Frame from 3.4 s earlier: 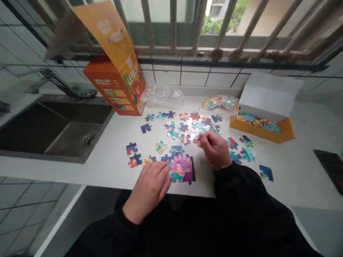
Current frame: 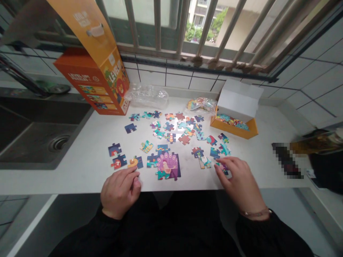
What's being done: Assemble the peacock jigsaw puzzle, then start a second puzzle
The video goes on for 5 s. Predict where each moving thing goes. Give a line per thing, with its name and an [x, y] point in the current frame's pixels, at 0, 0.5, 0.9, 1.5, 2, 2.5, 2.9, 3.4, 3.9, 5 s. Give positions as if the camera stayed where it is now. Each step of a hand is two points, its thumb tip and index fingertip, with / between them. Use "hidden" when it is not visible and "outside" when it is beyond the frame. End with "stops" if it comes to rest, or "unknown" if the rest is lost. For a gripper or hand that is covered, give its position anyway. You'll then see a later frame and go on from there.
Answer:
teal and purple puzzle piece: [223, 168] [223, 168] [222, 168] [201, 174] [190, 179] [188, 181] [187, 182] [187, 183] [187, 182] [189, 166]
assembled peacock puzzle section: [166, 163] [166, 163] [166, 163] [166, 163] [166, 163] [166, 163] [166, 163] [167, 162] [166, 152] [166, 149]
left hand: [136, 178]/[139, 175] [136, 177]/[139, 175] [136, 178]/[138, 175] [136, 178]/[139, 175] [136, 178]/[139, 175] [136, 179]/[140, 175] [143, 179]/[145, 171] [161, 175]/[164, 162] [159, 162]/[162, 152] [160, 164]/[162, 158]
right hand: [217, 166]/[217, 162] [205, 179]/[205, 167] [221, 173]/[229, 172] [204, 181]/[207, 172] [188, 186]/[198, 184] [190, 194]/[198, 177] [193, 191]/[190, 183] [193, 191]/[191, 188] [193, 190]/[191, 187] [194, 173]/[192, 173]

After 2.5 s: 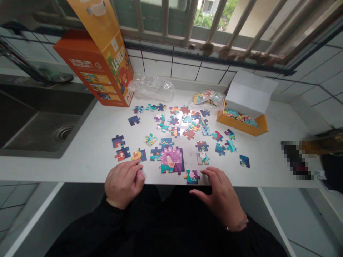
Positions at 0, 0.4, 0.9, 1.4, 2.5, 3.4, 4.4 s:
teal and purple puzzle piece: [191, 176] [191, 177] [190, 178] [190, 177] [193, 161] stops
assembled peacock puzzle section: [170, 158] [170, 158] [171, 156] [170, 146] [170, 143] [171, 145] [170, 155]
dark blue corner puzzle piece: [244, 161] [244, 161] [244, 161] [244, 161] [244, 161] [245, 160] [228, 157]
left hand: [139, 171]/[143, 168] [146, 172]/[148, 164] [164, 169]/[168, 156] [162, 156]/[166, 146] [164, 157]/[165, 151] [163, 159]/[165, 157] [166, 166]/[167, 165]
right hand: [193, 189]/[202, 173] [196, 186]/[193, 178] [197, 186]/[195, 183] [196, 185]/[195, 182] [198, 169]/[196, 168] [241, 161]/[249, 156] [231, 154]/[230, 153]

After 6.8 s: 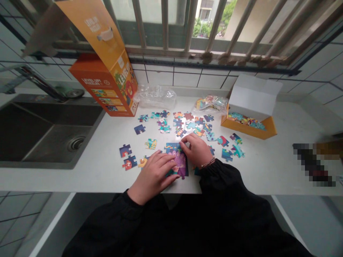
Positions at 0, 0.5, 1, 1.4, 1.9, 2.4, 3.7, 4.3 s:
right hand: [181, 143]/[182, 145] [188, 136]/[190, 143] [190, 134]/[190, 141] [198, 130]/[194, 140] [263, 137]/[239, 145] [245, 155]/[237, 162] [226, 157]/[227, 164] [225, 157]/[226, 163]

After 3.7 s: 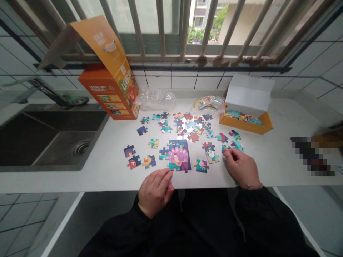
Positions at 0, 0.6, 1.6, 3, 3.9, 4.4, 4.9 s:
right hand: [225, 152]/[227, 158] [225, 151]/[226, 157] [218, 140]/[225, 137] unknown

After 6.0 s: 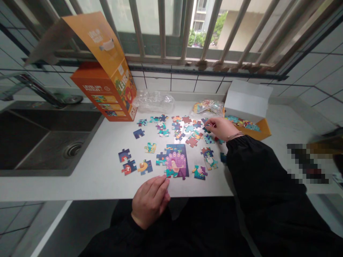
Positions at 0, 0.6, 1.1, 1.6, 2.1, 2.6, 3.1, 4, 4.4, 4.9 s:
blue puzzle piece with yellow streaks: [207, 127] [171, 141] [162, 148] [165, 148] [164, 148] [161, 149] stops
left hand: [164, 190]/[170, 182] [164, 190]/[170, 182] [164, 191]/[170, 182] [164, 191]/[169, 182] [164, 191]/[170, 182] [164, 191]/[170, 182] [164, 182]/[167, 171] [162, 170]/[163, 159] [162, 173]/[165, 163] [183, 197]/[185, 180]
right hand: [206, 127]/[206, 126] [175, 141]/[172, 140] [163, 146]/[164, 145] [163, 151]/[163, 146] [162, 153]/[162, 147] [163, 153]/[161, 153] [162, 154]/[161, 153] [182, 132]/[172, 132] [223, 156]/[217, 151] [207, 179]/[203, 174]

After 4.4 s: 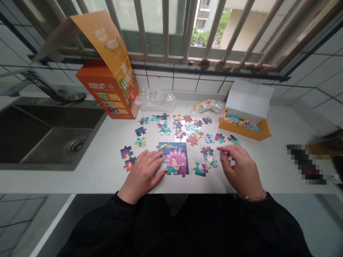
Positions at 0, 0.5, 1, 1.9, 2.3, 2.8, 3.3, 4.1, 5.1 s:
teal and purple puzzle piece: [200, 169] [201, 169] [198, 183] [195, 184] [197, 177] [201, 165] stops
turquoise and white puzzle piece: [165, 131] [165, 131] [165, 131] [165, 131] [165, 131] [165, 131] [165, 131] [166, 126] [157, 130]
left hand: [163, 170]/[166, 160] [183, 193]/[185, 177] [174, 187]/[175, 189] [178, 182]/[180, 171] [177, 182]/[179, 173] [176, 183]/[178, 177] [175, 183]/[178, 179] [171, 131]/[161, 124] [162, 134]/[156, 132]
right hand: [223, 154]/[218, 150] [207, 176]/[203, 172] [201, 194]/[199, 187] [196, 193]/[196, 184] [200, 182]/[197, 176] [205, 168]/[203, 165] [206, 168]/[204, 166] stops

